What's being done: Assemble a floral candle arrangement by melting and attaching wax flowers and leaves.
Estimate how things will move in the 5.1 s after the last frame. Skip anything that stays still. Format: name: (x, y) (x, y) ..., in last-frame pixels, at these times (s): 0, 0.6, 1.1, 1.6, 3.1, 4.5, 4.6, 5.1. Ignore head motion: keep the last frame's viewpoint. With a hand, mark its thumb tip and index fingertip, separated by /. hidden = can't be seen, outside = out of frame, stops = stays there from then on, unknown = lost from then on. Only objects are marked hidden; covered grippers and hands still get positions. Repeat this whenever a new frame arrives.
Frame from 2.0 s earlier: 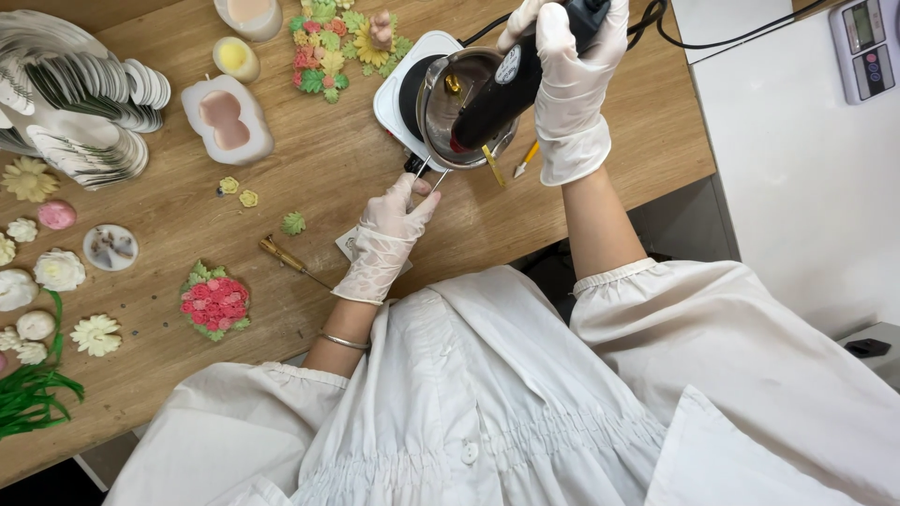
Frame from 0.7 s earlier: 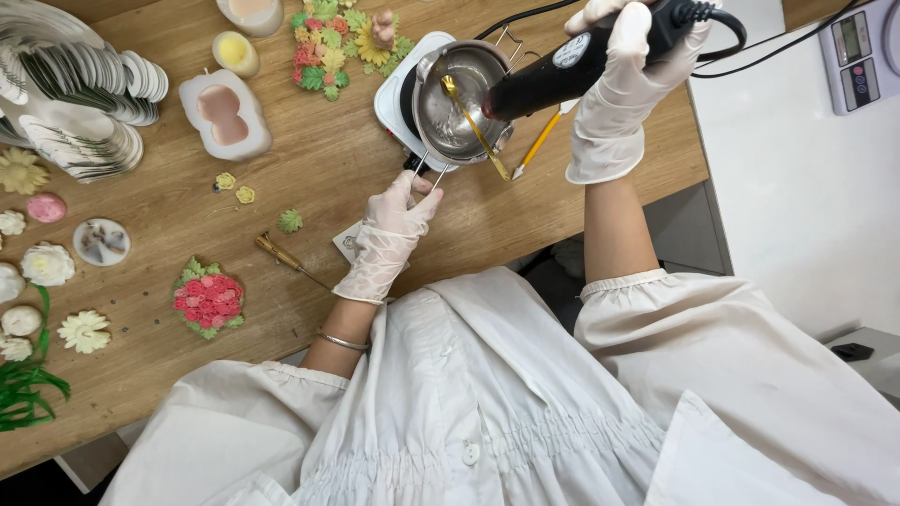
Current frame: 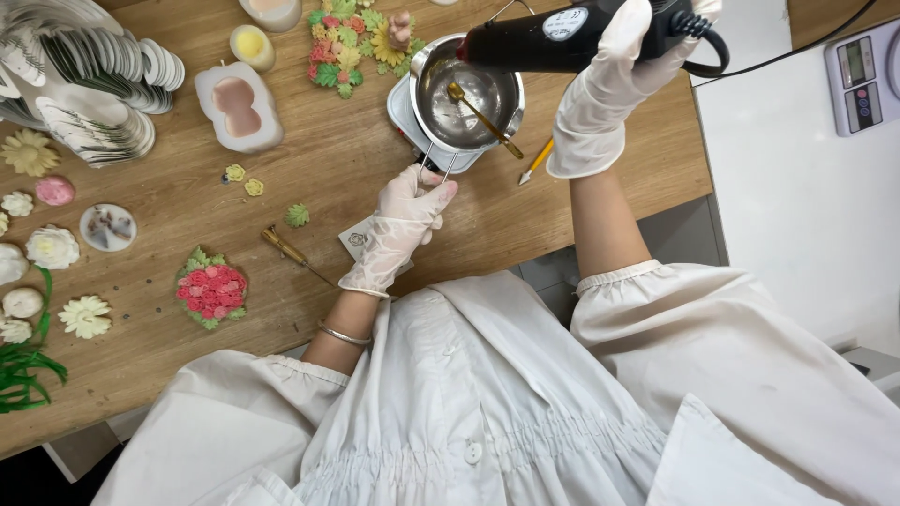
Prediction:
black heat gun with red nozzle: (570, 38) (529, 49) (527, 48) (526, 36) (565, 65) (589, 64) (588, 69) (560, 71)
steel melting pot with wire handle: (467, 93) (464, 101) (468, 105) (469, 103) (468, 96) (487, 102) (486, 99) (486, 90)
left hand: (454, 184)/(442, 186) (454, 179)/(441, 184) (452, 183)/(440, 187) (450, 186)/(438, 188) (450, 186)/(437, 190) (446, 216)/(428, 200) (436, 226)/(427, 213) (415, 245)/(410, 237)
right hand: (640, 35)/(694, 32) (590, 21)/(602, 3) (605, 20)/outside (586, 12)/outside (608, 8)/(605, 2) (640, 13)/outside (638, 17)/outside (614, 27)/(630, 1)

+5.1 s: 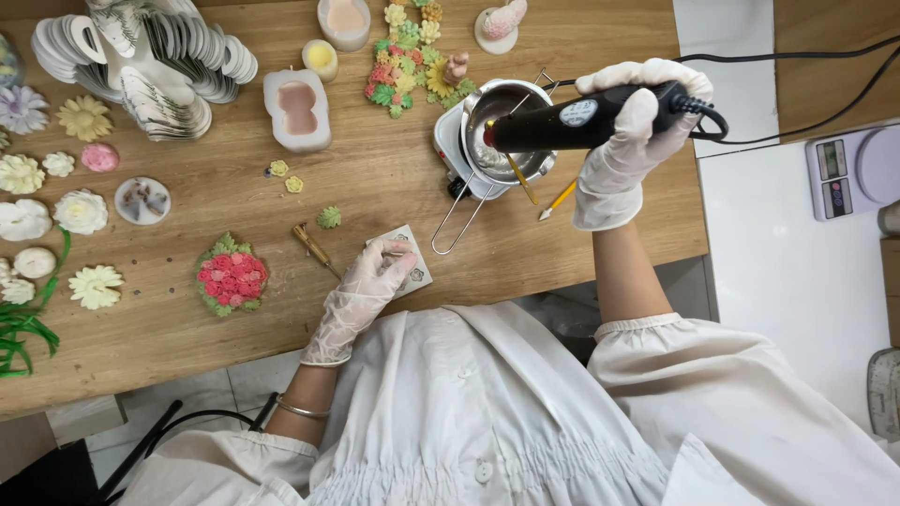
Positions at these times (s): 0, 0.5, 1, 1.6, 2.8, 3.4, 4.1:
black heat gun with red nozzle: (584, 121) (557, 94) (582, 106) (577, 112) (702, 164) (645, 154) (627, 154)
pink rose bouquet candle: (232, 275) (232, 275) (232, 275) (232, 275) (232, 275) (198, 277) (215, 272)
left hand: (414, 259)/(409, 251) (392, 259)/(392, 258) (383, 249)/(381, 264) (389, 250)/(386, 264) (181, 288)/(149, 293) (230, 275)/(165, 230) (236, 265)/(183, 224)
right hand: (636, 93)/(653, 73) (595, 64)/(615, 44) (602, 76)/(627, 59) (621, 53)/(631, 46) (801, 197)/(791, 176) (703, 199)/(685, 196) (671, 187)/(680, 206)

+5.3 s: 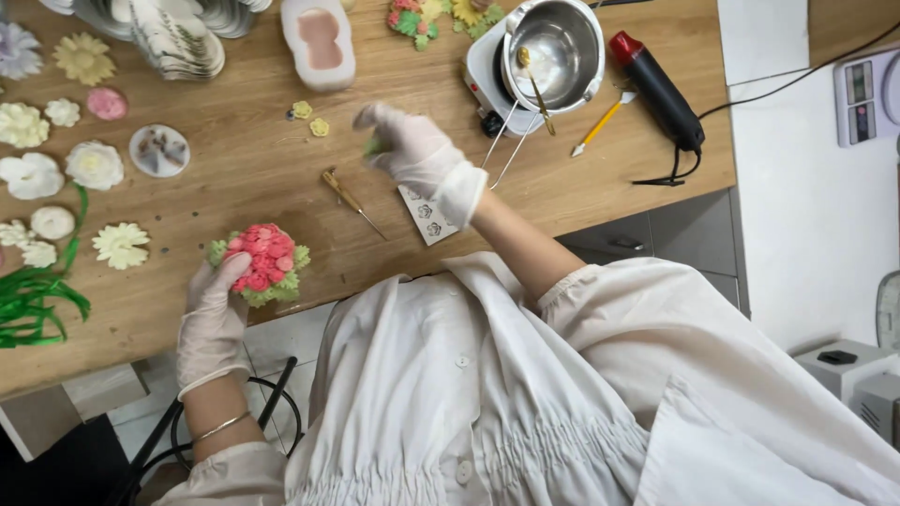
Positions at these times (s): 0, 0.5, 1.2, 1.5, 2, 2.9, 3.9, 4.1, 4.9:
steel melting pot with wire handle: (553, 53) (553, 53) (553, 53) (553, 53) (553, 53) (553, 53) (553, 53) (553, 53) (507, 91)
small white hot plate: (492, 73) (492, 73) (492, 73) (492, 73) (492, 73) (492, 73) (492, 73) (492, 73) (451, 98)
long gold spoon: (537, 91) (537, 91) (537, 91) (537, 91) (537, 91) (537, 91) (537, 91) (537, 91) (524, 114)
pink rose bouquet candle: (262, 261) (298, 211) (349, 206) (373, 195) (381, 200) (400, 207) (414, 101) (403, 92) (394, 71)
small green wax leaf: (374, 143) (569, 65) (538, 87) (537, 89) (614, 44) (561, 159) (579, 157) (591, 133) (577, 101)
left hand: (249, 257)/(247, 239) (280, 224)/(275, 185) (322, 213)/(316, 185) (344, 202)/(341, 173) (356, 205)/(351, 175) (376, 211)/(370, 187) (386, 103)/(380, 85) (374, 90)/(379, 73) (366, 68)/(400, 59)
right hand: (372, 161)/(356, 130) (568, 62)/(562, 42) (543, 82)/(528, 71) (521, 59)/(524, 71) (613, 47)/(603, 38) (573, 130)/(559, 135) (589, 163)/(577, 154) (597, 136)/(582, 137) (587, 96)/(562, 94)

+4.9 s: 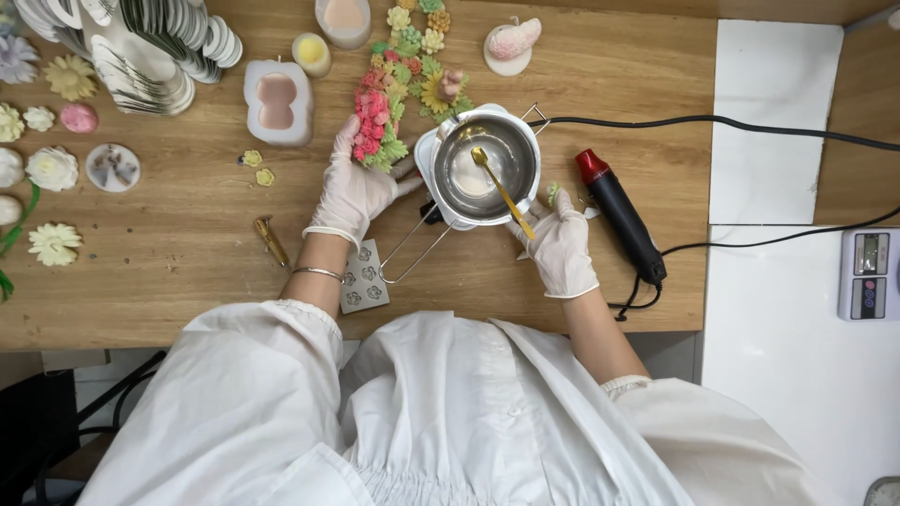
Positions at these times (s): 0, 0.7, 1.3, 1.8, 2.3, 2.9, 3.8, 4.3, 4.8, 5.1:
steel melting pot with wire handle: (485, 169) (491, 172) (533, 168) (567, 170) (581, 157) (539, 147) (508, 152) (509, 150) (502, 150) (502, 150)
small white hot plate: (432, 162) (438, 167) (490, 164) (529, 156) (546, 128) (502, 118) (469, 126) (469, 123) (455, 139) (455, 139)
long gold spoon: (502, 193) (508, 196) (556, 186) (596, 188) (609, 172) (555, 161) (523, 167) (524, 162) (503, 154) (503, 154)
pink rose bouquet candle: (374, 126) (401, 149) (439, 161) (451, 157) (469, 132) (434, 140) (412, 188) (422, 182) (388, 199) (353, 214)
small green wax leaf: (553, 194) (570, 184) (597, 169) (601, 171) hidden hidden hidden hidden (571, 220) (545, 196)
left hand: (349, 117)/(393, 115) (378, 139)/(403, 127) (419, 153)/(433, 139) (433, 150)/(459, 137) (449, 117)/(470, 115) (414, 122)/(444, 127) (396, 174)/(432, 178) (403, 169)/(442, 174) (371, 187)/(413, 186) (330, 201)/(380, 195)
right hand: (564, 191)/(543, 183) (580, 181)/(567, 182) (608, 166)/(594, 168) (615, 163)/(603, 163) (610, 168)/(591, 162) (569, 205)/(555, 194) (545, 205)/(527, 191) (544, 201)/(525, 190) (572, 223)/(568, 228) (549, 199)/(545, 198)

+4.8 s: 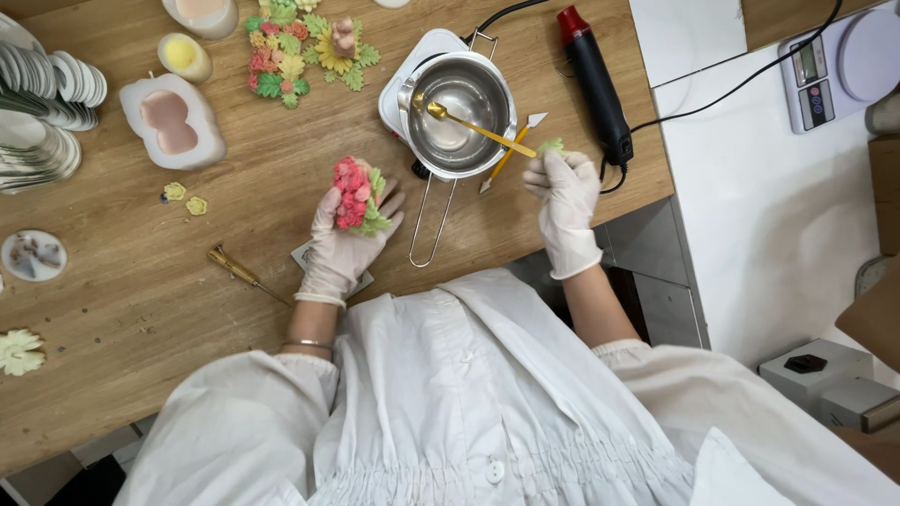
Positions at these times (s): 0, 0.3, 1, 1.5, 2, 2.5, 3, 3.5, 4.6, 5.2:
pink rose bouquet candle: (357, 195) (327, 227) (444, 232) (453, 198) (387, 219) (296, 259) (307, 262) (311, 237) (335, 188) (340, 189)
small green wax leaf: (550, 146) (517, 134) (489, 113) (482, 116) (468, 120) (461, 125) (454, 129) (455, 127) (403, 199) (402, 198)
left hand: (334, 191)/(377, 171) (298, 224)/(347, 195) (426, 215)/(458, 199) (438, 184)/(462, 165) (372, 215)/(394, 188) (269, 255)/(285, 224) (281, 262)/(295, 231) (291, 242)/(293, 209) (293, 193)/(326, 152) (306, 195)/(327, 153)
right hand: (553, 150)/(550, 156) (522, 136)/(517, 136) (496, 111)/(501, 114) (481, 120)/(482, 119) (473, 112)/(472, 105) (468, 120)/(469, 116) (465, 117)/(461, 115) (456, 115)/(458, 112) (438, 188)/(427, 189) (429, 190)/(423, 189)

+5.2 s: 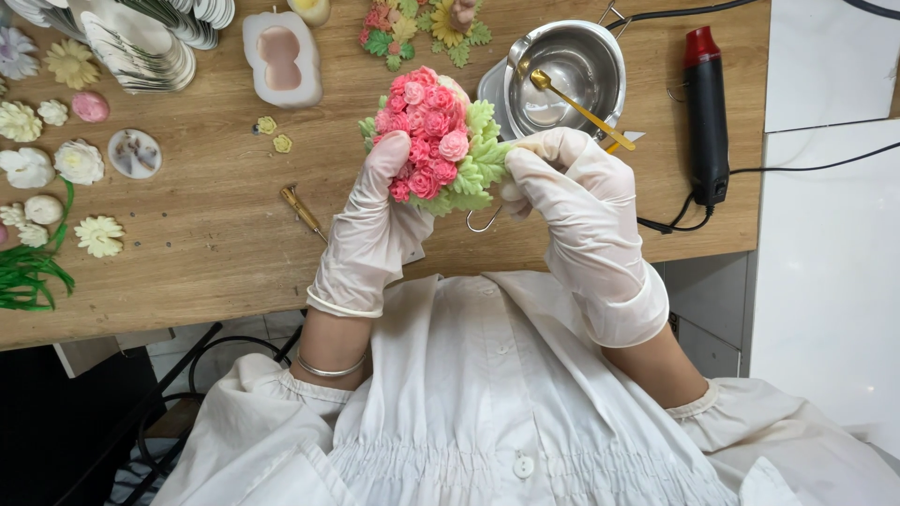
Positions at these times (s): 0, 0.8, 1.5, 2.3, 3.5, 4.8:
pink rose bouquet candle: (427, 138) (428, 138) (432, 137) (433, 136) (436, 151) (445, 153)
left hand: (396, 134)/(422, 99) (407, 140)/(416, 98) (419, 141)/(423, 93) (420, 138)/(427, 88) (414, 148)/(428, 116) (428, 153)/(443, 121)
right hand: (520, 155)/(512, 155) (511, 152)/(510, 155) (513, 149)/(516, 156) (512, 146)/(518, 153) (509, 164)/(504, 173) (514, 167)/(514, 172)

